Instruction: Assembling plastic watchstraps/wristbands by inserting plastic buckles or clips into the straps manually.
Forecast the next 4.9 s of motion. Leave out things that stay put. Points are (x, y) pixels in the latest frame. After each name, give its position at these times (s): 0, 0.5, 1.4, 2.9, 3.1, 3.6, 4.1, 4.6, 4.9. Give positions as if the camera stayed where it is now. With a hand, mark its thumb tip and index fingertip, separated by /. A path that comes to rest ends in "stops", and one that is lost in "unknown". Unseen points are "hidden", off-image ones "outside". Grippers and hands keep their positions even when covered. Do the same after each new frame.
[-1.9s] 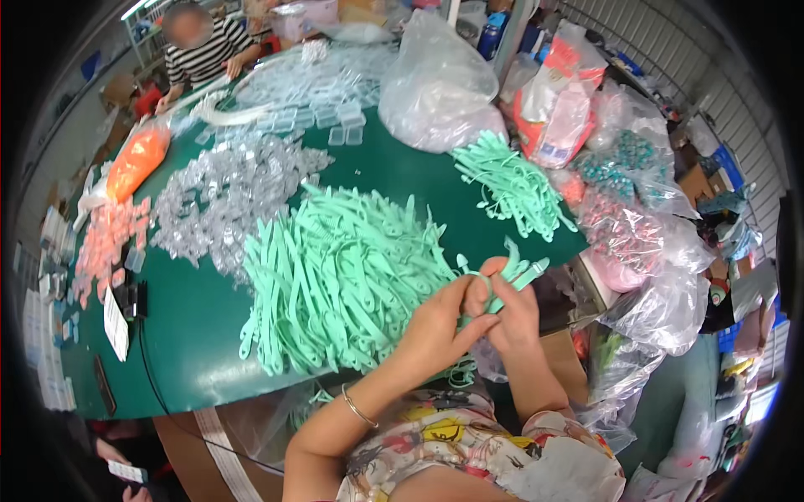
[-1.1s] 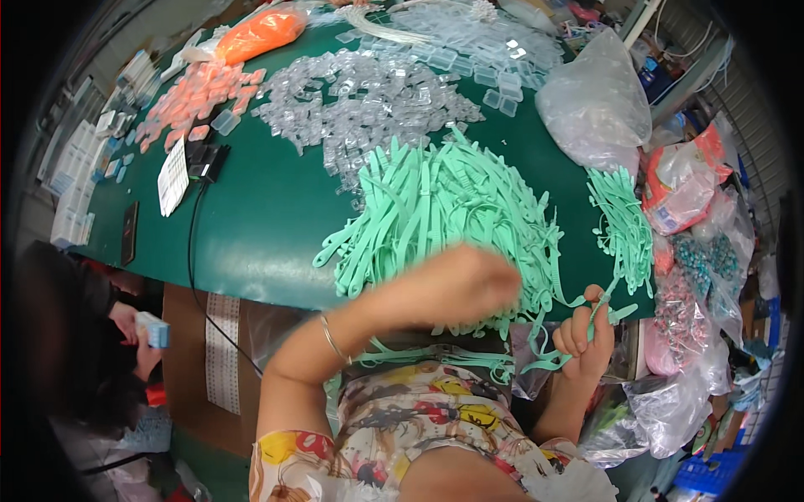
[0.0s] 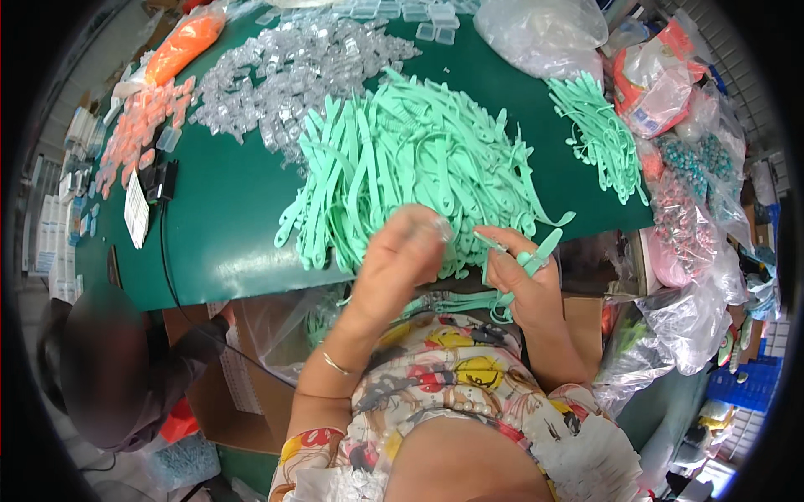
mint green plastic straps: (528, 264) (484, 276) (480, 274) (460, 297) (457, 311) (460, 305) (455, 284) (456, 293) (439, 293)
clear plastic buckles: (442, 230) (443, 262) (452, 272) (428, 299) (419, 318) (416, 301) (412, 284) (379, 265) (407, 276)
left hand: (429, 223)/(439, 229) (419, 249)/(446, 267) (442, 273)/(444, 276) (444, 304)/(437, 288) (448, 324)/(438, 320) (436, 306)/(441, 313) (409, 283)/(421, 282) (385, 282)/(391, 274) (426, 287)/(423, 281)
right hand: (498, 257)/(480, 234) (461, 280)/(454, 252) (456, 279)/(461, 261) (461, 291)/(460, 291) (451, 307)/(456, 307) (434, 320)/(437, 292) (447, 297)/(449, 276) (436, 295)/(426, 285) (426, 303)/(422, 283)

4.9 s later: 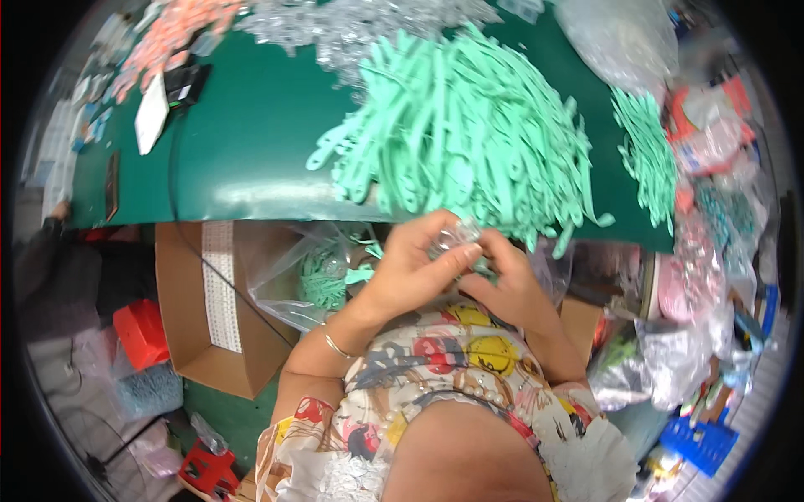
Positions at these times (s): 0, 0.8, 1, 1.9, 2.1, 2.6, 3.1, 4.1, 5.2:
clear plastic buckles: (460, 235) (498, 246) (492, 248) (472, 266) (475, 262) (469, 263) (465, 254) hidden (445, 272)
left hand: (478, 251)/(474, 244) (487, 236)/(500, 258) (474, 247)/(489, 266) (453, 249)/(454, 286) (459, 247)/(460, 280) (461, 260)/(460, 264) (456, 257)/(457, 254) (461, 271)/(461, 266) (469, 281)/(460, 263)
right hand: (466, 269)/(466, 247) (506, 235)/(503, 243) (501, 240)/(501, 241) (486, 256)/(479, 255) (487, 253)/(481, 252) (493, 279)/(490, 280) (482, 272)/(482, 269) (461, 285)/(467, 262) (478, 278)/(485, 276)

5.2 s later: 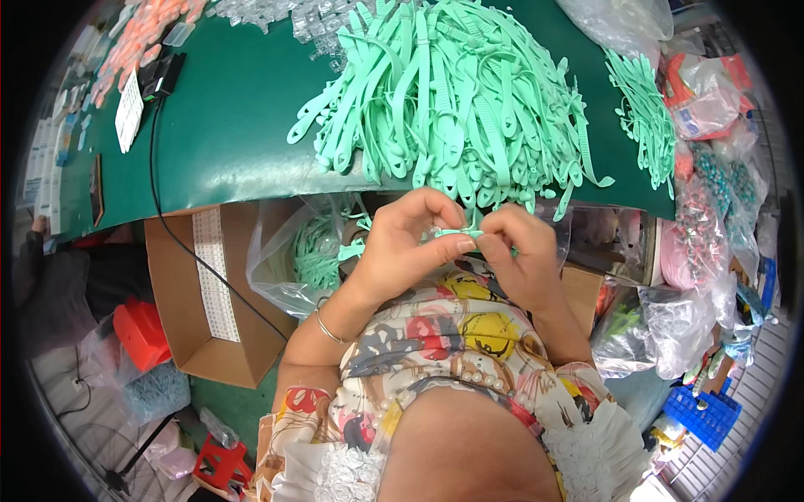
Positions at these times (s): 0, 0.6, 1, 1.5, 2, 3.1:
mint green plastic straps: (470, 233) (481, 260) (492, 238) (500, 243) (513, 241) hidden
clear plastic buckles: (440, 233) (456, 238) (468, 242) (474, 241) (474, 240) hidden
left hand: (467, 242)/(456, 223) (466, 259)/(465, 269) (472, 230)/(477, 250) (468, 240)/(470, 251) (451, 250)/(449, 232) (546, 202)/(566, 176)
right hand: (476, 239)/(484, 236) (493, 260)/(498, 278) (479, 248)/(485, 223) (488, 258)/(497, 227) (513, 254)/(517, 229) (623, 153)/(614, 138)

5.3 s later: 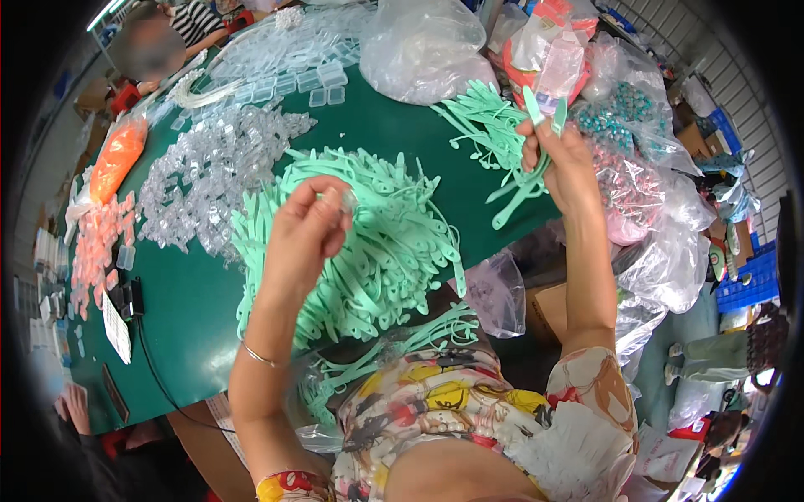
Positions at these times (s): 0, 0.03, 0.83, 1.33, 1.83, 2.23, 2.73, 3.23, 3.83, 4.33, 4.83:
mint green plastic straps: (540, 148) (533, 156) (406, 312) (397, 321) (401, 324) (395, 331) (390, 347) (392, 348) (389, 343) (410, 365) (407, 347)
clear plastic buckles: (344, 201) (346, 215) (369, 319) (362, 325) (379, 330) (369, 343) (367, 357) (372, 356) (362, 359) (380, 372) (376, 361)
left hand: (327, 187)/(339, 186) (335, 205)/(347, 206) (346, 311)/(368, 314) (340, 317)/(363, 320) (364, 330)/(369, 326) (364, 341)/(372, 335) (357, 351)/(355, 353) (365, 357)/(366, 353) (380, 356)/(366, 342) (392, 375)/(393, 378) (383, 349)/(394, 356)
right hand: (538, 123)/(516, 128) (534, 132)/(511, 138) (400, 317)/(398, 337) (394, 322)/(395, 340) (386, 324)/(389, 319) (390, 341)/(391, 335) (384, 358)/(378, 338) (386, 360)/(377, 341) (404, 338)/(404, 334) (407, 365)/(421, 371) (392, 360)/(384, 339)

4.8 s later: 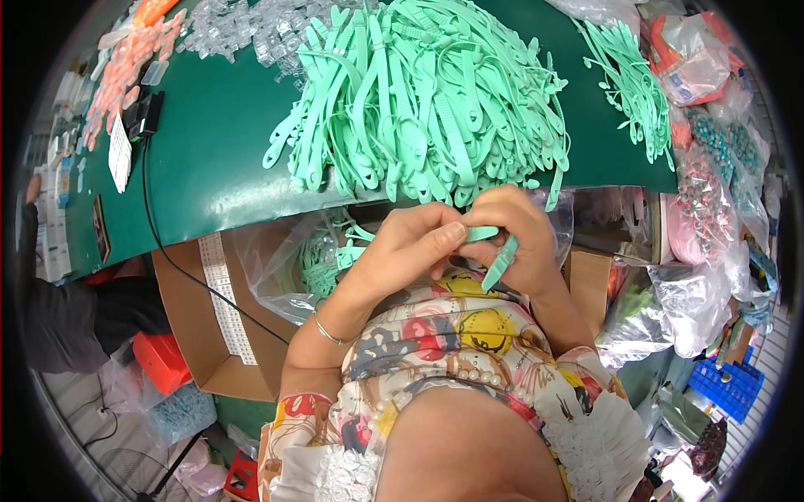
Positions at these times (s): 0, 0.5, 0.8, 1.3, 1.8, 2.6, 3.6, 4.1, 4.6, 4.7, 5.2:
mint green plastic straps: (490, 237) (488, 227) (485, 247) (484, 229) (469, 229) (462, 233) (469, 248) (466, 244) (477, 260) (479, 239) (487, 238)
clear plastic buckles: (446, 240) (448, 224) (401, 195) (449, 215) (456, 222) (448, 234) (441, 242) (438, 246) (449, 244) (451, 244) (461, 242)
left hand: (462, 227)/(464, 242) (438, 223)/(450, 214) (407, 203)/(422, 195) (443, 220)/(447, 236) (430, 205)/(445, 248) (449, 233)/(451, 236) (446, 253)/(442, 247) (468, 259)/(460, 245) (459, 264)/(465, 273) (464, 244)/(470, 255) (459, 239)/(466, 254)
right hand: (462, 246)/(468, 216) (475, 241)/(483, 212) (462, 233)/(470, 205) (477, 237)/(482, 222) (468, 231)/(476, 220) (459, 251)/(463, 227) (464, 261)/(463, 236) (477, 244)/(483, 249) (485, 267)/(488, 272) (472, 255)/(473, 244) (474, 256)/(475, 226)

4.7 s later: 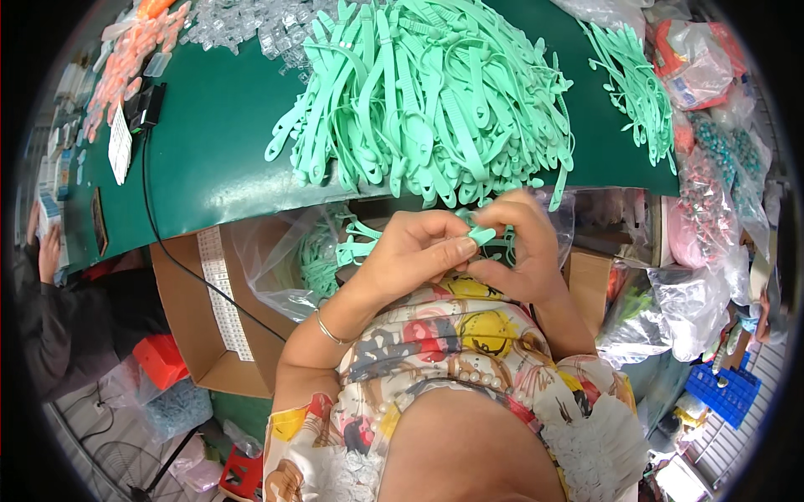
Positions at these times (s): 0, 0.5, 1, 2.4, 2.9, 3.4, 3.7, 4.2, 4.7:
mint green plastic straps: (482, 235) (491, 234) (502, 234) (478, 227) stops
mint green plastic straps: hidden hidden hidden (626, 94) (612, 108) (605, 117) (560, 118) (634, 90) (707, 117)
left hand: (468, 239)/(474, 250) (464, 233)/(470, 248) (352, 259)/(359, 242) (402, 262)/(408, 243) (560, 209)/(568, 192) (596, 142)/(595, 141) (569, 84)/(576, 101) (617, 122)/(613, 127) (562, 138)/(560, 133)
right hand: (477, 250)/(478, 238) (478, 251)/(479, 220) (555, 243)/(554, 229) (624, 95)/(626, 88) (609, 104)/(601, 103) (614, 103)/(603, 96) (563, 132)/(562, 121) (641, 77)/(605, 87) unknown

